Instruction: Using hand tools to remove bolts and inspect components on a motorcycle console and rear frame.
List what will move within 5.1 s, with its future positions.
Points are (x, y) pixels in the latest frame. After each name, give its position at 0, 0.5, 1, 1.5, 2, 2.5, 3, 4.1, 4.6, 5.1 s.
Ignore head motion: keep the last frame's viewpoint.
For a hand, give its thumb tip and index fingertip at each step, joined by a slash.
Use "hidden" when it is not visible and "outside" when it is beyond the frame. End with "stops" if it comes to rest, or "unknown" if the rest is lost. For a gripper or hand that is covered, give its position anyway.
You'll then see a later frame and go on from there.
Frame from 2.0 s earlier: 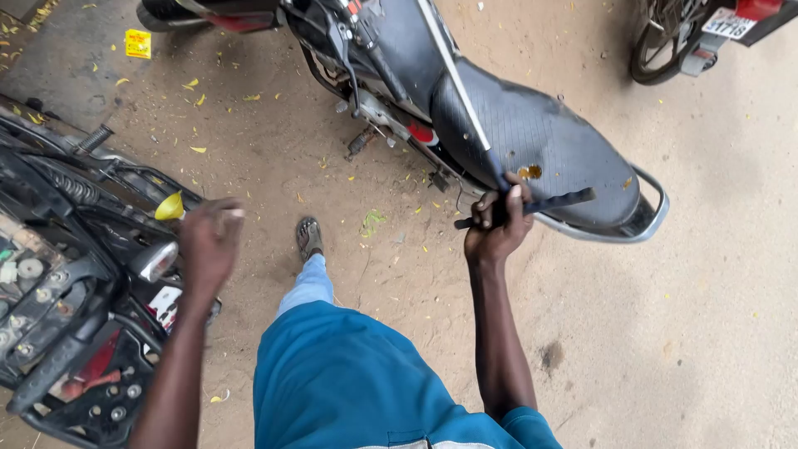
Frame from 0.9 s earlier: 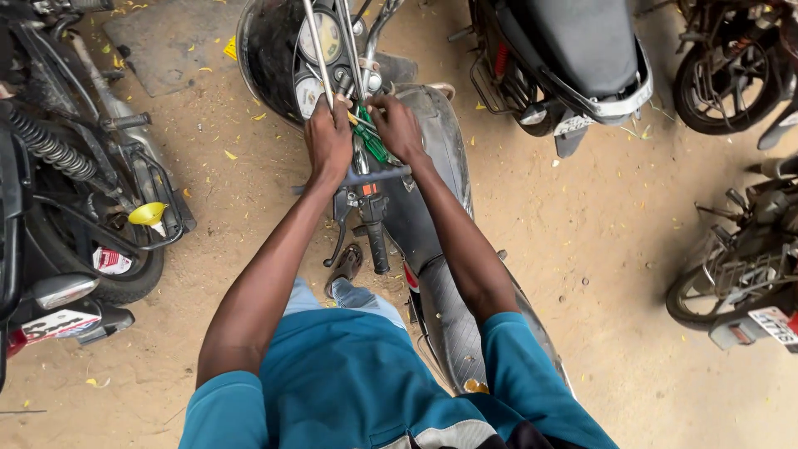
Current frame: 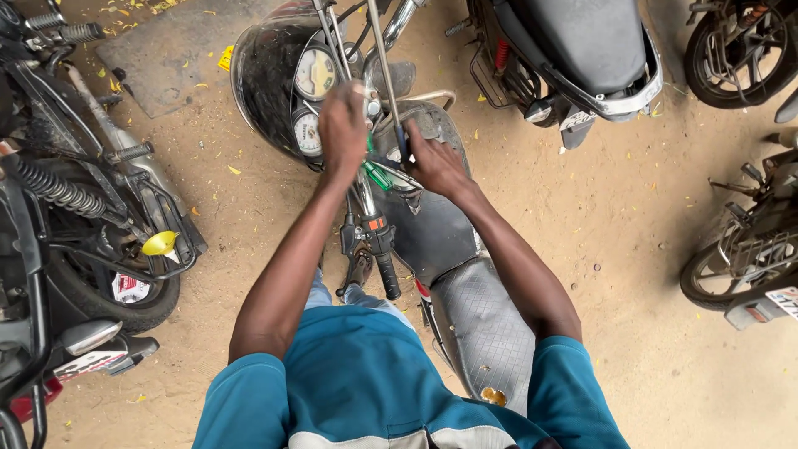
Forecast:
T-handle wrench with blue grip: (389, 85) (389, 94) (438, 131) (376, 107) (384, 148) (349, 143) (329, 146) (347, 120) (475, 114) (502, 114)
silver T-handle socket wrench: (329, 40) (338, 47) (343, 62) (350, 64) (351, 72) (342, 68) stops
bunch of green-handled screwdrivers and spanners: (380, 175) (380, 175) (380, 175) (380, 175) (380, 175) (380, 175) (361, 144) (359, 109) (464, 125) (530, 153)
left hand: (356, 90)/(360, 83) (346, 86)/(339, 71) (346, 84)/(343, 77) (350, 84)/(343, 68) (353, 85)/(354, 87) (285, 121)/(305, 101) (278, 123)/(283, 116) (320, 171)/(332, 166) unknown
right hand: (411, 159)/(408, 131) (427, 157)/(430, 140) (410, 167)/(408, 170) (393, 151)/(388, 148) (413, 188)/(420, 183) (419, 172)/(405, 155) (372, 177)/(382, 153) (389, 166)/(391, 153) (446, 176)/(455, 166) (453, 178)/(460, 170)

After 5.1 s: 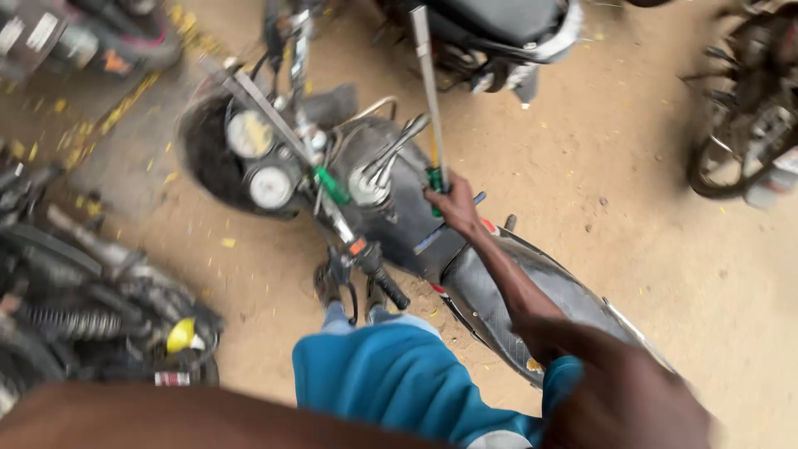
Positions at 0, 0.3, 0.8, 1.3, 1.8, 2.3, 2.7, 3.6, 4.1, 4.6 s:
T-handle wrench with blue grip: (434, 118) (409, 128) (322, 90) (332, 88) (337, 93) (337, 103) (327, 144) (315, 150) (314, 155) (321, 155)
silver T-handle socket wrench: (259, 106) (259, 106) (281, 102) (287, 112) (268, 116) (211, 115) (117, 178) (84, 245) (100, 245) (107, 238)
bunch of green-handled screwdrivers and spanners: (424, 152) (403, 155) (329, 133) (333, 136) (328, 140) (327, 140) (328, 169) (314, 178) (323, 181) (326, 181)
left hand: (578, 425)/(544, 383) (306, 167)/(293, 153) (327, 131)/(309, 128) (331, 139)/(334, 138) (316, 133)/(326, 138) (277, 124)/(288, 117) (178, 176)/(187, 166) (148, 234)/(158, 225) (148, 235)/(161, 226) (154, 231)/(168, 223)
right hand: (418, 191)/(422, 182) (404, 184)/(412, 175) (343, 157)/(347, 149) (351, 160)/(349, 149) (341, 164)/(350, 149) (345, 151)/(356, 139) (360, 163)/(366, 147) (353, 175)/(356, 156) (365, 180)/(358, 160) (367, 184)/(362, 163)

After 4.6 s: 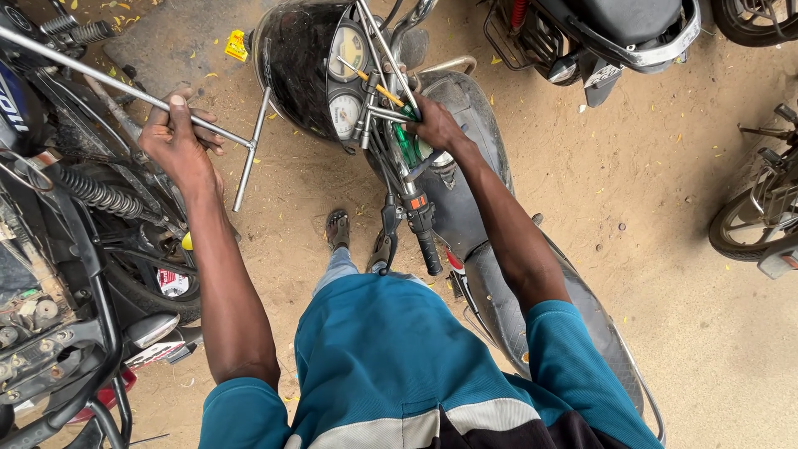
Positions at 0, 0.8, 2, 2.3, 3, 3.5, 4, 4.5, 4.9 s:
T-handle wrench with blue grip: (398, 75) outside stops
silver T-handle socket wrench: (125, 86) (151, 100) (233, 204) (206, 233) (65, 325) (48, 338) (61, 319) (81, 267) (110, 256)
bunch of green-handled screwdrivers and spanners: (391, 106) outside stops
left hand: (176, 97)/(192, 93) (190, 106)/(210, 104) outside unknown
right hand: (404, 128)/(405, 104) (437, 86)/(442, 67) (311, 213)/(328, 227) (289, 246)/(312, 259) (174, 335)/(203, 337) (141, 335)/(170, 337) (146, 309)/(187, 315) (157, 267)/(184, 272) (145, 244)/(164, 271)

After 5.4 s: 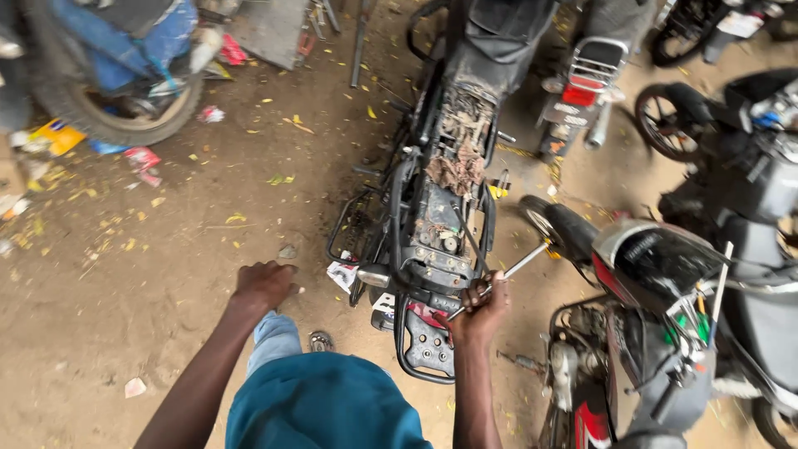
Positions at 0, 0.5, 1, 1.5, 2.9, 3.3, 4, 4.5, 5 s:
silver T-handle socket wrench: (471, 243) (502, 245) (493, 265) (486, 276) (430, 245) (414, 253) (400, 249) (410, 254) (408, 234)
left hand: (305, 290)/(300, 271) (296, 253)/(289, 246) (302, 258)/(293, 259) (294, 250)/(284, 252) (374, 231)/(391, 229) (386, 242)/(395, 244) (394, 248)/(395, 250) (399, 249)/(399, 255) (394, 244)/(401, 251)
right hand: (501, 276)/(495, 282) (519, 282)/(513, 285) (522, 308)/(514, 309) (513, 313)/(505, 311) (447, 263)/(453, 260) (433, 246)/(443, 243) (417, 237)/(416, 232) (423, 248)/(426, 255) (415, 206)/(426, 227)

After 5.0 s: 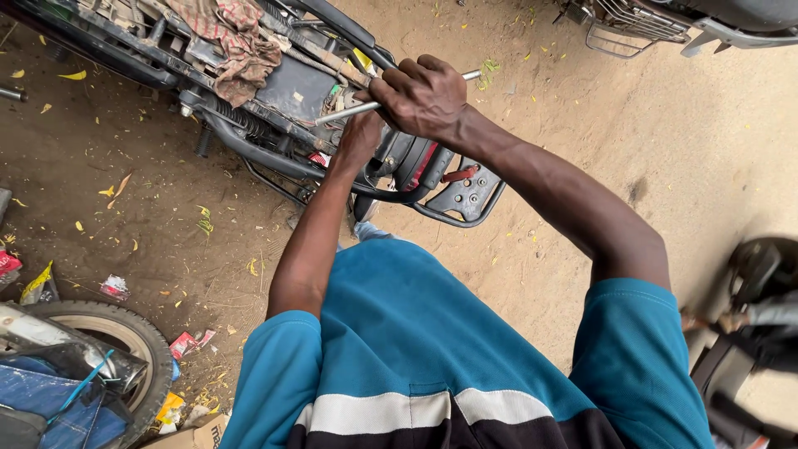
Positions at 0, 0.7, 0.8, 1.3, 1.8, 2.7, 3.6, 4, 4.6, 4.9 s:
silver T-handle socket wrench: (380, 102) (369, 139) (353, 122) (386, 91) (402, 91) (399, 93) (402, 92) (393, 102) (371, 91) (392, 90)
left hand: (378, 113)/(389, 107) (376, 116)/(380, 117) (379, 112)/(382, 111) (378, 85)/(382, 108) (396, 104)/(388, 109) (390, 104)/(393, 94) (389, 106)/(386, 107) (388, 123)/(378, 101) (388, 112)/(385, 87) (378, 113)/(374, 105)
right hand: (358, 99)/(391, 90) (355, 123)/(363, 122) (349, 125)/(354, 118) (411, 74)/(410, 44) (394, 85)/(399, 64) (417, 94)/(411, 80) (403, 103)/(412, 63) (396, 100)/(417, 83) (397, 110)/(371, 74) (412, 124)/(404, 112)

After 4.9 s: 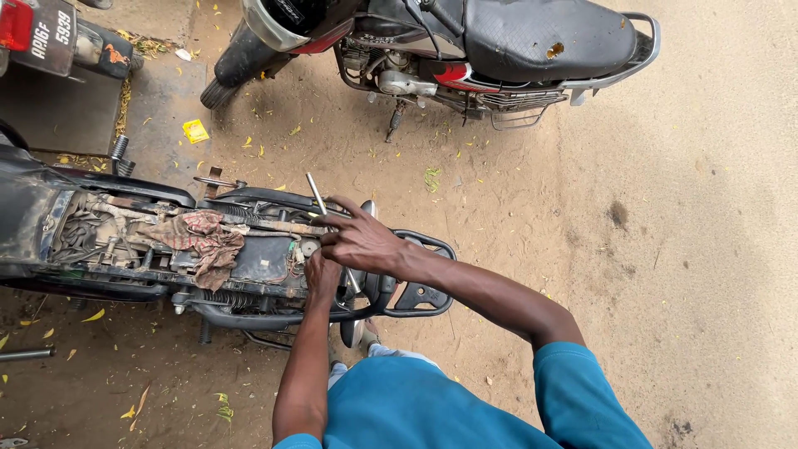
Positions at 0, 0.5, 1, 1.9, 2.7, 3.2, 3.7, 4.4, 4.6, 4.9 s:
silver T-handle socket wrench: (332, 234) (326, 243) (325, 248) (332, 242) (328, 249) (332, 247) (329, 248) (344, 249) (346, 237) (366, 212)
right hand: (343, 255)/(334, 250) (320, 252)/(321, 217) (332, 248)/(319, 241) (322, 244)/(328, 229) (337, 261)/(321, 251) (346, 244)/(319, 222) (341, 268)/(318, 262) (347, 258)/(332, 256) (364, 241)/(347, 240) (401, 204)/(382, 206)

